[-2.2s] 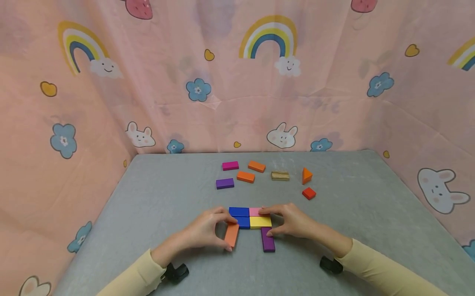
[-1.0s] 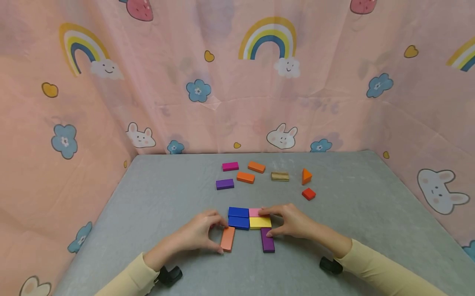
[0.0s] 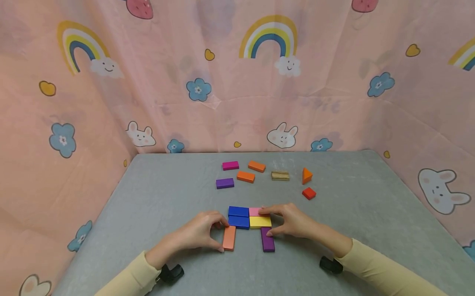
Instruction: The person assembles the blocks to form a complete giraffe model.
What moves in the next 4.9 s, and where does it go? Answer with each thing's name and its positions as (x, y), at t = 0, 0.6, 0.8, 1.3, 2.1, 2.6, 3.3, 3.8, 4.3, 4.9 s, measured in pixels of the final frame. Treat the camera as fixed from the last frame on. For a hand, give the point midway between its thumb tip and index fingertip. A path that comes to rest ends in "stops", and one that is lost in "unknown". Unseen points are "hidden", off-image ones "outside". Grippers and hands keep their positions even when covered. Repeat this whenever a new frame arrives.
left hand: (234, 238) (234, 237) (234, 237) (236, 238) (234, 228) (235, 227) (236, 229) (233, 225) (218, 217) (217, 218)

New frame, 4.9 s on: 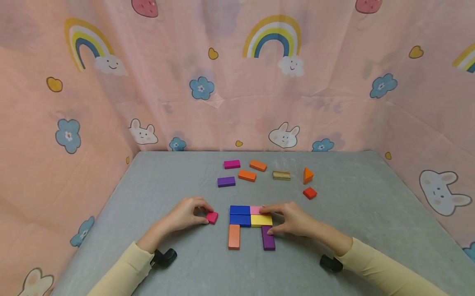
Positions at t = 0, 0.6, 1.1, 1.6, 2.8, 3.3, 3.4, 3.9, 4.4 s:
pink square block: (212, 217) (223, 233) (233, 249) (232, 254) stops
left hand: (219, 216) (229, 232) (237, 249) (238, 253) (231, 251) (233, 252) (233, 252) (233, 253) (237, 233)

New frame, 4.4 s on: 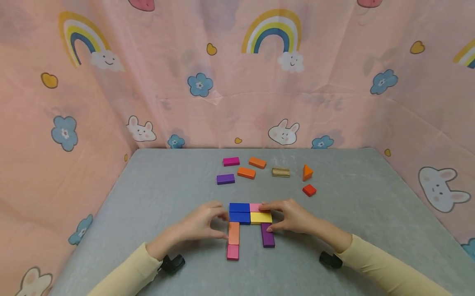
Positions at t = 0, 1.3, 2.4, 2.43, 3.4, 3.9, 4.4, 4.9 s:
lime green square block: hidden (306, 231) (306, 225) (306, 226) (293, 228) (274, 243) (272, 249) (275, 254)
left hand: (236, 231) (247, 218) (247, 219) unknown
right hand: (268, 218) (272, 210) (312, 224) (312, 224) (301, 229) (283, 243) (280, 248) (283, 253)

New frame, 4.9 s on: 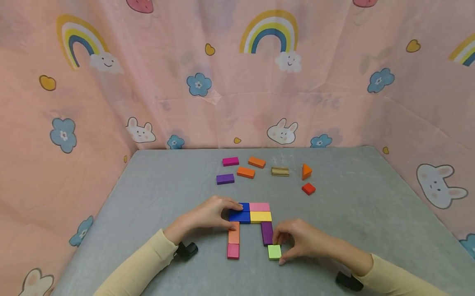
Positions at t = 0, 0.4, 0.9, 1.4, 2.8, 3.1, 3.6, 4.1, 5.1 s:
right hand: (283, 251) (287, 252) (286, 251) (284, 251) (290, 180) (290, 168) (290, 168) (287, 167) (284, 174)

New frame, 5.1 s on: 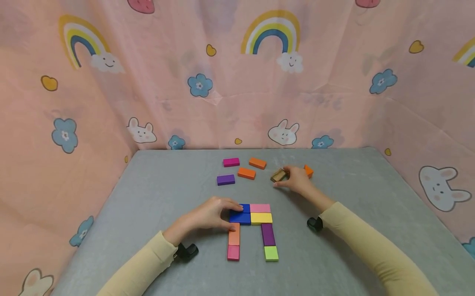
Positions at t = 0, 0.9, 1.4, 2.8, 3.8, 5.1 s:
tan wooden block: (278, 175) (279, 176) (280, 175) (278, 210) stops
right hand: (286, 176) (286, 175) (286, 175) (283, 210) (284, 178) (269, 168)

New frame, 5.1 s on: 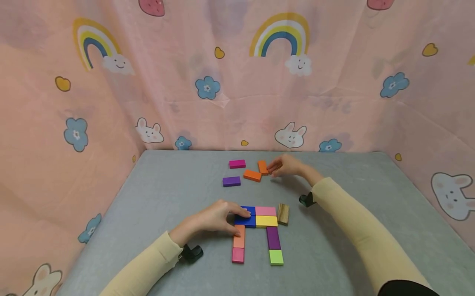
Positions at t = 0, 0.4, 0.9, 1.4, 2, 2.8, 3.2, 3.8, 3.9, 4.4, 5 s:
orange rectangular block: (263, 168) (263, 167) (263, 168) (271, 167) (285, 181) (287, 195) stops
right hand: (275, 170) (272, 165) (271, 167) (278, 166) (293, 180) (295, 195) (295, 195) (294, 195) (294, 194) (293, 181) (268, 170)

